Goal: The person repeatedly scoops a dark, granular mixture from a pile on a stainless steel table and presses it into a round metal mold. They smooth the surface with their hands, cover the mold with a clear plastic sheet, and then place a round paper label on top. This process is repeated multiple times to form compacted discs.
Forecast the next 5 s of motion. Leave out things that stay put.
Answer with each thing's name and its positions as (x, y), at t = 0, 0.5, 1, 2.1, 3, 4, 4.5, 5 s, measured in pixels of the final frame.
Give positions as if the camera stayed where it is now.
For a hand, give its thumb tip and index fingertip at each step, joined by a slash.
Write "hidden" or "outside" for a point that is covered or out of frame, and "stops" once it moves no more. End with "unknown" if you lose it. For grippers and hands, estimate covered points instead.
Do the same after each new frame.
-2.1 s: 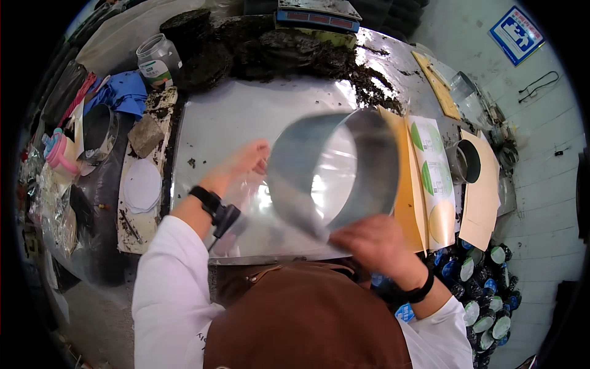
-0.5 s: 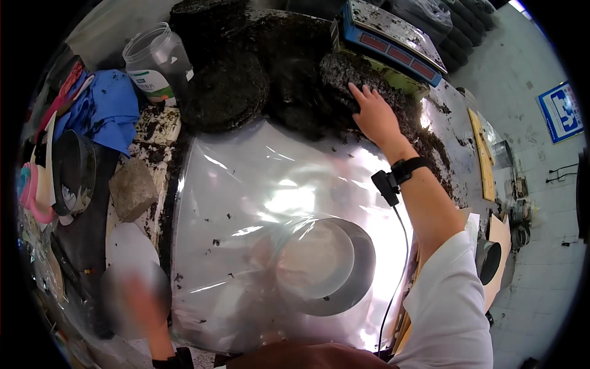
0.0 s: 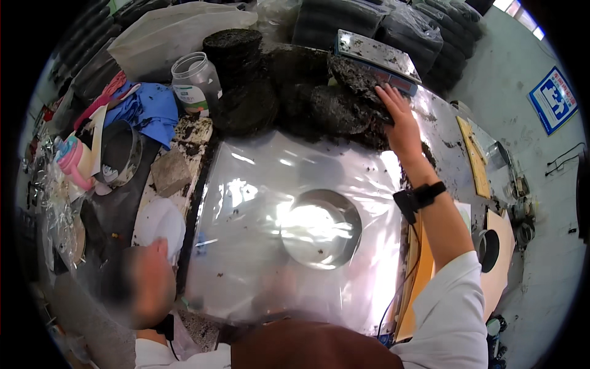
round white-backed paper label: (160, 226) (333, 227) hidden hidden hidden hidden hidden hidden
dark granular disc: (361, 83) (381, 196) (324, 228) (327, 231) hidden hidden hidden hidden
dark granular disc: (339, 111) (339, 111) (339, 111) (339, 111) (329, 219) (331, 225) (328, 228) (321, 219)
left hand: (157, 252)/(158, 238) (313, 250)/(321, 227) (313, 247)/(329, 196) (305, 212)/(313, 190) (299, 205)/(304, 183) (298, 217)/(310, 200) (305, 212)/(310, 188) (249, 243)/(230, 213)
right hand: (391, 124)/(386, 90) (397, 233)/(392, 211) (344, 253)/(339, 218) (346, 146)/(347, 107) (341, 257)/(321, 244) (307, 245)/(311, 205) (304, 248)/(305, 216) (304, 242)/(298, 213)

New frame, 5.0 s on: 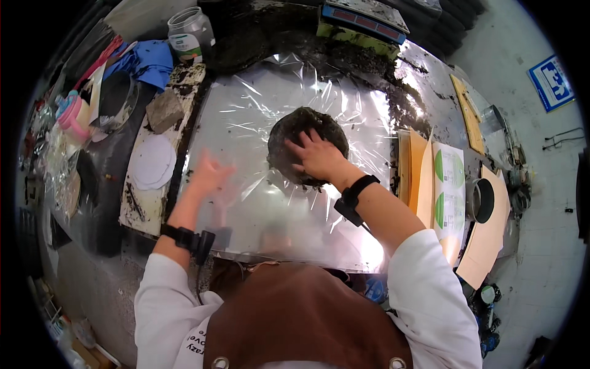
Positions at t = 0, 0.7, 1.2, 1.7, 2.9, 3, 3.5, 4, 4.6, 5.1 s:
clear plastic sheet: (290, 166) (330, 175) (323, 178) (329, 180) (311, 178) (312, 177) (313, 178) (313, 177) (304, 166) (309, 165)
dark granular disc: (308, 147) (322, 175) (314, 169) stops
left hand: (238, 168)/(220, 144) (306, 195)/(323, 171) (316, 172)/(319, 172) (321, 187)/(329, 163) (333, 194)/(335, 178) (336, 192)/(339, 176) (308, 188)/(308, 161) (307, 186)/(314, 163) stops
right hand: (292, 170)/(286, 142) (303, 201)/(299, 179) (319, 212)/(322, 202) (363, 221)/(380, 200) (316, 177)/(305, 151) (318, 175)/(307, 155) (320, 172)/(313, 160) (322, 151)/(329, 142) (389, 182)/(393, 165) (437, 220)/(441, 221)

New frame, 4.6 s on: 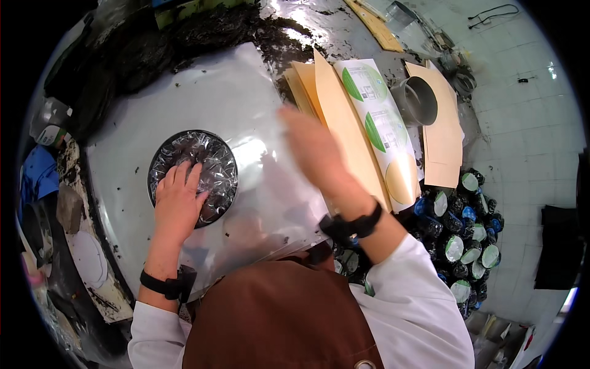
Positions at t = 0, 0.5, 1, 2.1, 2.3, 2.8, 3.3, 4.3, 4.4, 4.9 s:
round metal ring mold: (193, 178) (193, 178) (193, 178) (193, 178) (193, 178) (193, 178) (320, 232) (311, 198) (314, 192) (222, 208)
clear plastic sheet: (212, 171) (212, 171) (212, 171) (212, 171) (212, 171) (212, 171) (212, 171) (212, 171) (205, 173) (200, 160)
round green and white sticker: (387, 135) (389, 131) (452, 87) (188, 184) (190, 181) (189, 183) (187, 183) hidden hidden hidden
left hand: (201, 194)/(195, 167) (203, 192)/(197, 164) (207, 194)/(200, 167) (196, 225)/(191, 204) (194, 233)/(181, 206) (162, 188)/(155, 171) (170, 198)/(167, 178) (212, 253)/(210, 237) (207, 246)/(204, 236) (165, 179)/(169, 165)
right hand: (290, 137)/(286, 116) (376, 140)/(381, 138) (453, 90)/(454, 82) (181, 203)/(167, 163) (183, 204)/(165, 173) (193, 213)/(171, 191) (281, 132)/(261, 143) (336, 231)/(316, 206) (320, 220)/(309, 197) (256, 238)/(254, 235)

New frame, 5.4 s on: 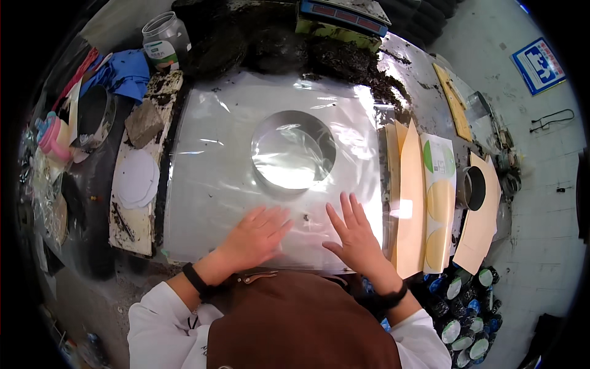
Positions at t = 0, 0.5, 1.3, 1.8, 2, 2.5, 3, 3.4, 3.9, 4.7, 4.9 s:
round white-backed paper label: (136, 179) (135, 180) (134, 180) (226, 65) (308, 70) hidden hidden hidden hidden hidden hidden
dark granular disc: (341, 59) (341, 59) (345, 53) (379, 52) (392, 73) (299, 131) (296, 148) (297, 160) (301, 167) stops
dark granular disc: hidden hidden hidden (346, 60) (346, 60) (346, 60) (346, 60) (346, 60) (346, 60) (292, 125) (289, 100)
left hand: (280, 249)/(292, 221) (187, 176)/(164, 149) (137, 201)/(134, 192) (188, 102)/(186, 96) (267, 100)/(266, 95) (279, 180)/(282, 172) (285, 175)/(296, 122) (281, 178)/(292, 140) (283, 147)/(287, 116) (252, 103)/(247, 88) (244, 82)/(237, 65)
right hand: (324, 246)/(326, 211) (350, 138)/(349, 110) (353, 73)/(350, 52) (413, 96)/(409, 58) (426, 116)/(425, 79) (333, 153)/(313, 136) (320, 179)/(303, 141) (311, 177)/(304, 151) (335, 93)/(337, 66) (328, 163)/(319, 115) (344, 91)/(356, 57)

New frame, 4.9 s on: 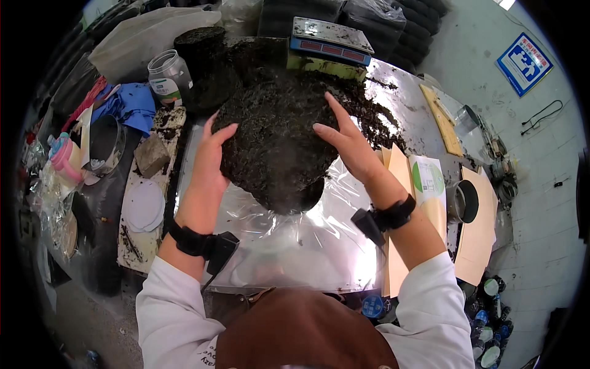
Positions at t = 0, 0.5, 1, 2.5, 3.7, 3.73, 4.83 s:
clear plastic sheet: (284, 221) (284, 221) (284, 221) (284, 221) (308, 206) (305, 207) (315, 208)
dark granular disc: (276, 137) (287, 181) (290, 182) (284, 189) (297, 208) (294, 209) (292, 211)
left hand: (233, 125)/(227, 109) (260, 173)/(250, 150) (258, 176)/(249, 153) (284, 170)/(298, 155) (302, 213)/(305, 212) (306, 211)/(307, 212) (290, 207)/(291, 200)
right hand: (320, 126)/(330, 92) (312, 185)/(327, 157) (276, 191)/(279, 171) (265, 211)/(264, 191) (281, 228)/(275, 208) (283, 227)/(277, 209) (400, 231)/(400, 214)

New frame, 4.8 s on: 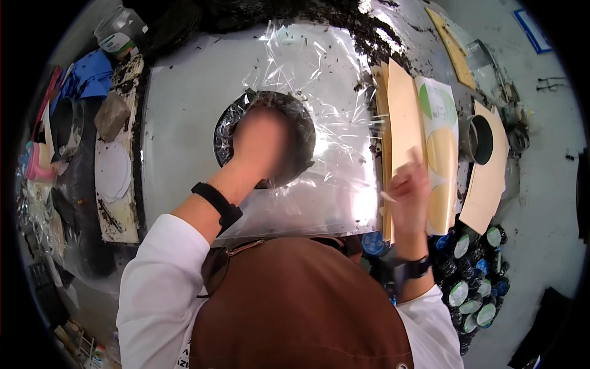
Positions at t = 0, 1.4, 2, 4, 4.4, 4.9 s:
clear plastic sheet: (300, 134) (270, 143) (270, 136) (272, 137) (266, 137) (266, 137)
round green and white sticker: (438, 104) (438, 104) (438, 104) (274, 140) (271, 141) (273, 137)
left hand: (270, 135)/(271, 127) (287, 161)/(289, 152) (263, 151)/(262, 128) (278, 150)/(271, 129) (256, 192)/(258, 167) (250, 180)/(224, 129)
right hand: (407, 167)/(407, 145) (270, 146)/(251, 135) (285, 153)/(272, 133) (258, 152)/(269, 103) (248, 156)/(250, 113) (230, 156)/(222, 121)

